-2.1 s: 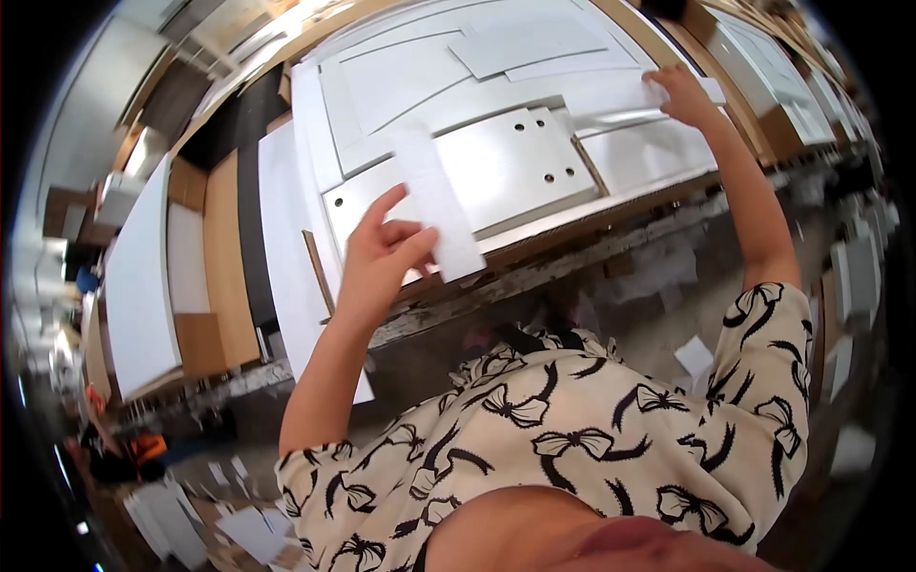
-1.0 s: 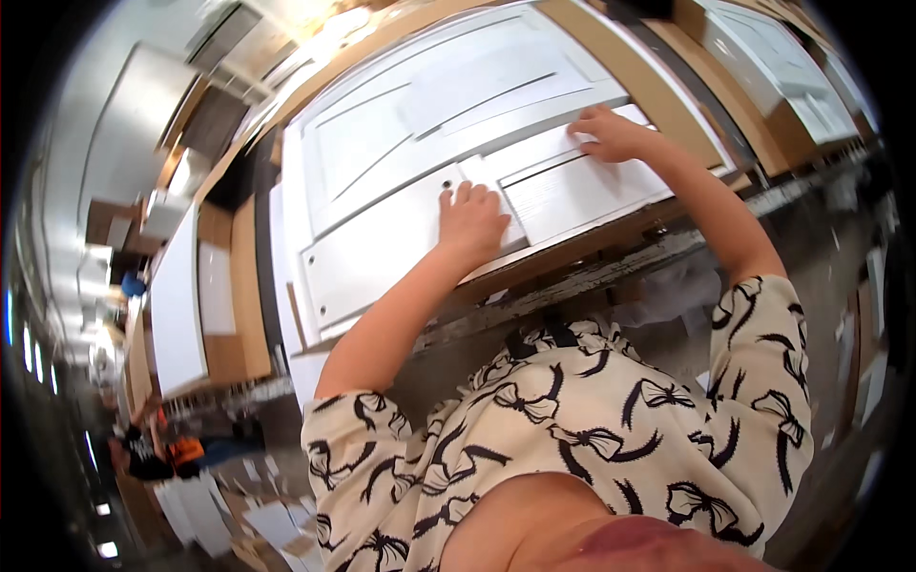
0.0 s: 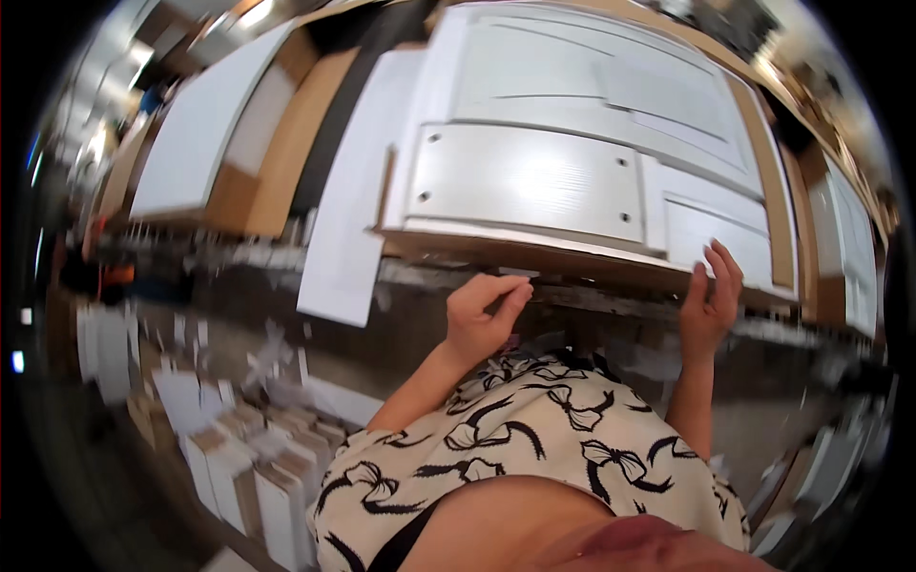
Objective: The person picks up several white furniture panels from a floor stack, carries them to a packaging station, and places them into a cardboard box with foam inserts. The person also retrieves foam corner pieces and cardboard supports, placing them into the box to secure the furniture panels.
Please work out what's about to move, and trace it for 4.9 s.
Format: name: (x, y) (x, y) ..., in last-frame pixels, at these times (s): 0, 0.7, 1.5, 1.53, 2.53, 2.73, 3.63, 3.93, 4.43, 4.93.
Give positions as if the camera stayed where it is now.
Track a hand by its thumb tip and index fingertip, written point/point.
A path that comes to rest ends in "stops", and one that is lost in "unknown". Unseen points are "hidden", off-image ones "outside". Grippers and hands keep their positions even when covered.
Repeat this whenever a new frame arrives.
long white foam sheet: (358, 186) (339, 169) (575, 180) (577, 178) (728, 260) stops
long brown cardboard support: hidden hidden hidden hidden hidden hidden (671, 298) (674, 300) (678, 325) (707, 345)
long brown cardboard support: hidden hidden hidden hidden hidden hidden (643, 296) (643, 296) (636, 315) (651, 360)
left hand: (518, 289)/(515, 282) (310, 316)/(316, 307) (425, 152)/(414, 148) (429, 151)/(414, 144) (471, 302)/(464, 300) (541, 391)/(537, 390) (641, 331)/(635, 315) (644, 331)/(639, 313) (660, 313)/(647, 292) (656, 395)/(632, 366)
right hand: (701, 267)/(707, 250) (580, 247)/(575, 232) (679, 236)/(669, 202) (676, 240)/(668, 204) (659, 346)/(654, 336) (662, 360)/(656, 352) (661, 294)/(672, 295) (659, 303)/(681, 295) (667, 303)/(689, 292) (705, 351)/(714, 327)

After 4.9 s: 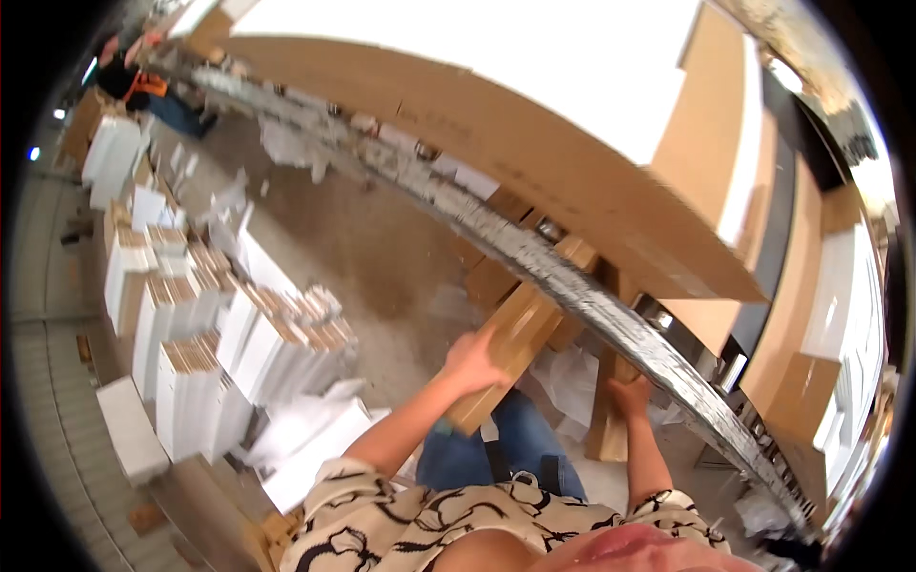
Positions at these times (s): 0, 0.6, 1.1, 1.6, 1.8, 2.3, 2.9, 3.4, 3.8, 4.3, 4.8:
long brown cardboard support: (615, 375) (633, 495) (820, 526) hidden (856, 450) (844, 423) (860, 420) stops
long brown cardboard support: (518, 332) (435, 451) (538, 548) (799, 518) (812, 499) (812, 491) (824, 466) (819, 461) (851, 454) hidden hidden
left hand: (504, 381)/(494, 328) (425, 538)/(408, 498) outside outside/(755, 563) outside/(784, 538) (771, 559)/(786, 522) (766, 551)/(786, 518) (760, 557)/(779, 516) (780, 563)/(808, 513) unknown
right hand: (612, 382)/(639, 362) (641, 535)/(656, 483) outside/(814, 540) unknown

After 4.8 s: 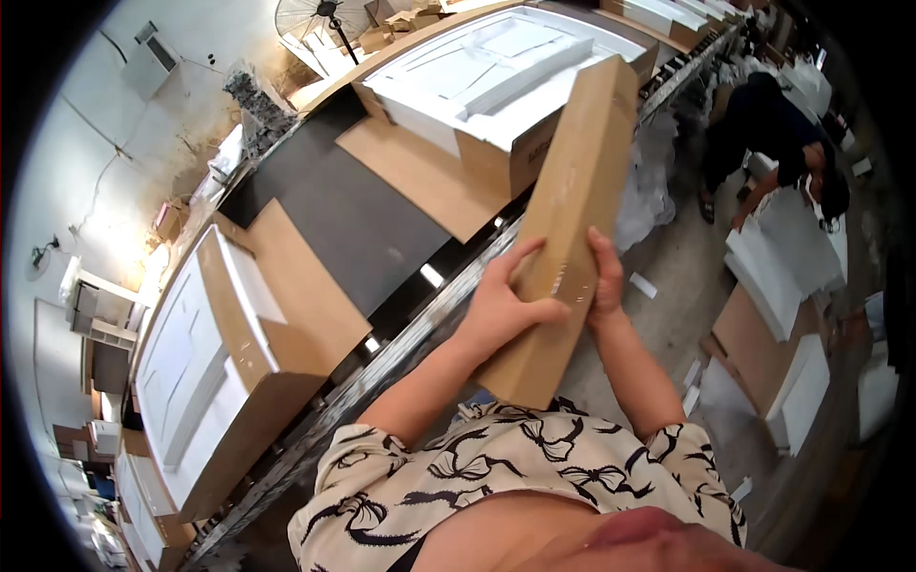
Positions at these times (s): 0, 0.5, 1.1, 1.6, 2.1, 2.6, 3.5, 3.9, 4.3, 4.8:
long brown cardboard support: (570, 229) (658, 75) (588, 22) (579, 35) (585, 52) (564, 41) hidden hidden hidden hidden
left hand: (561, 311)/(542, 245) (568, 134)/(553, 109) (534, 143)/(507, 136) (515, 156)/(491, 158) (506, 158)/(485, 161) (489, 148)/(466, 161) (546, 372)/(537, 378) (469, 523)/(474, 520) outside outside
right hand: (597, 225)/(558, 218) (671, 68)/(654, 74) (584, 17)/(576, 16) (581, 36)/(577, 26) (569, 36)/(571, 33) (580, 43)/(574, 39) (393, 217)/(375, 225) (304, 484)/(296, 485) outside outside

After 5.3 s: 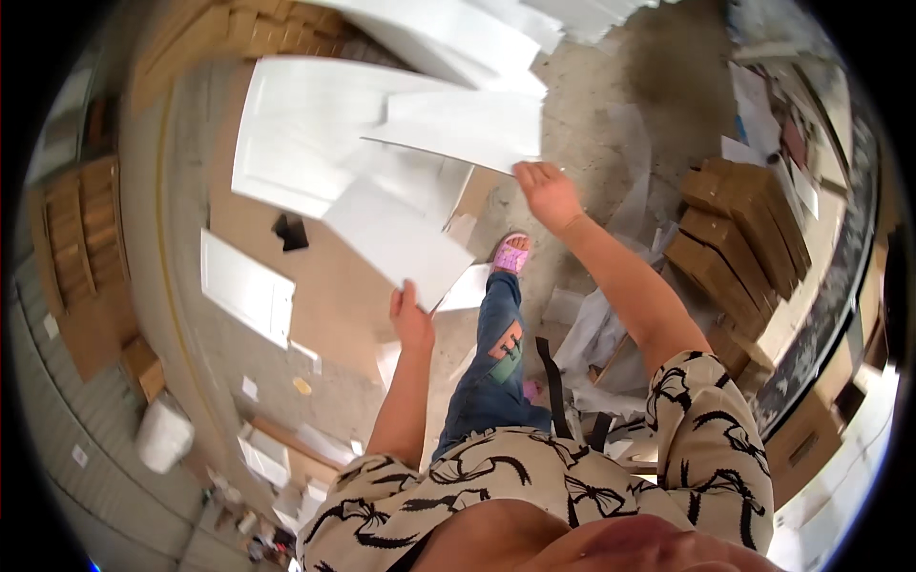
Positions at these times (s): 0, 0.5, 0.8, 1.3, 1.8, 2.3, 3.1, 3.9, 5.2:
thin plain white panel: (461, 126) (718, 484) (704, 556) (748, 530) (762, 505) (762, 505) (762, 505) hidden hidden
thin plain white panel: (398, 240) (571, 332) (689, 522) (704, 557) outside outside outside hidden hidden
left hand: (411, 280)/(416, 279) (534, 368)/(542, 344) (626, 524)/(641, 512) (648, 561)/(664, 553) outside/(641, 568) (627, 548)/(634, 539) (628, 522)/(633, 509) (593, 206)/(591, 201) unknown
right hand: (533, 185)/(524, 168) (703, 522)/(702, 511) outside (712, 555)/(716, 544) outside outside (579, 541)/(582, 535) (647, 336)/(642, 339) outside

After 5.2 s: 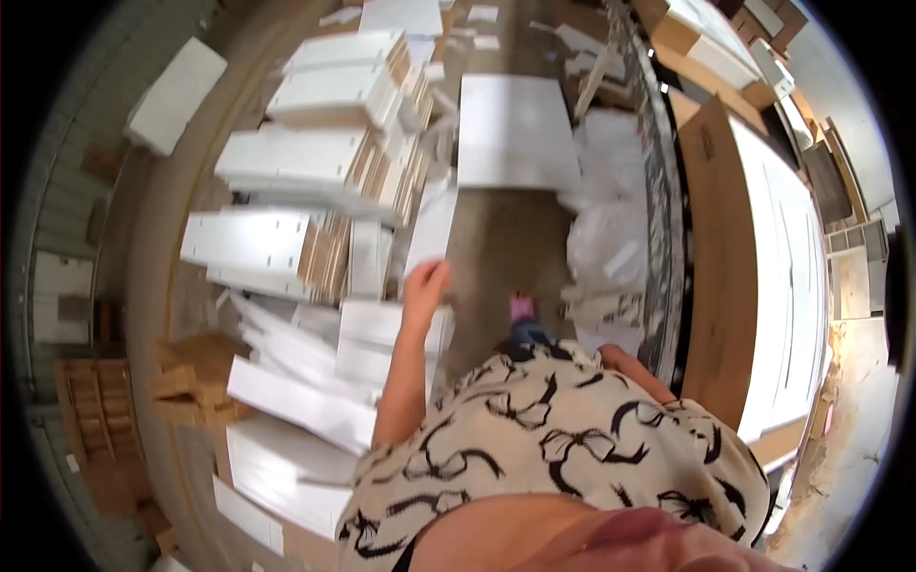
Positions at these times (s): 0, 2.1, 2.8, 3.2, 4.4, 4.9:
long white drilled panel: (246, 240) (263, 236) (282, 234) (267, 232) stops
short white panel with corner holes: (326, 89) (326, 89) (326, 89) (326, 89) (326, 115) (298, 267)
short white panel with corner holes: (341, 50) (341, 50) (341, 50) (341, 50) (369, 58) (306, 167)
left hand: (440, 272)/(441, 267) (305, 265)/(309, 282) (346, 268)/(348, 286) (345, 140)/(351, 156) (333, 141)/(339, 154) (339, 291)/(348, 301)
right hand: (593, 357)/(595, 355) (304, 216)/(319, 214) (336, 199)/(338, 199) (381, 117)/(369, 96) (408, 44)/(408, 48) (333, 132)/(343, 139)

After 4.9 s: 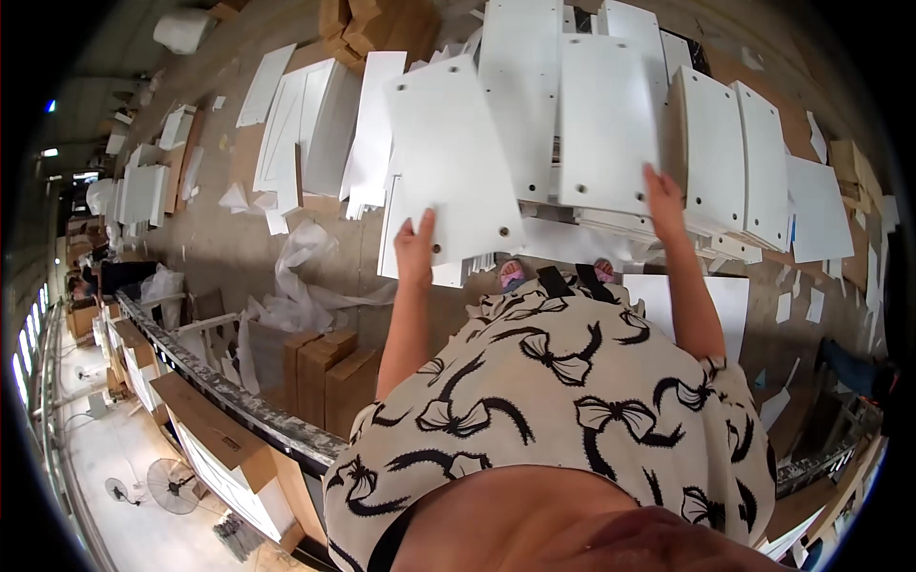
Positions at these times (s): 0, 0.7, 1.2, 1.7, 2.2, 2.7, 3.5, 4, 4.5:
short white panel with corner holes: (451, 160) (524, 127) (523, 128) (523, 128) (523, 128) (523, 128) (523, 128) (523, 128) hidden
short white panel with corner holes: (608, 124) (533, 24) stops
bunch of grooved white panels: hidden (450, 234) (450, 234) (466, 238) (471, 235) (429, 235) (537, 139) (541, 141) (500, 253)
left hand: (432, 211)/(432, 214) (509, 157)/(507, 172) (484, 248)/(479, 255) (457, 285)/(457, 297) (470, 280)/(474, 283) (423, 280)/(421, 284) (525, 194)/(515, 202) (515, 189)/(519, 187) (459, 301)/(465, 295)
right hand: (648, 167)/(641, 178) (587, 142)/(584, 160) (576, 149)/(579, 159) (527, 188)/(524, 179) (470, 195)/(471, 169) (435, 197)/(437, 176) (555, 82)/(559, 64) (605, 107)/(614, 109) (562, 62)/(569, 56)

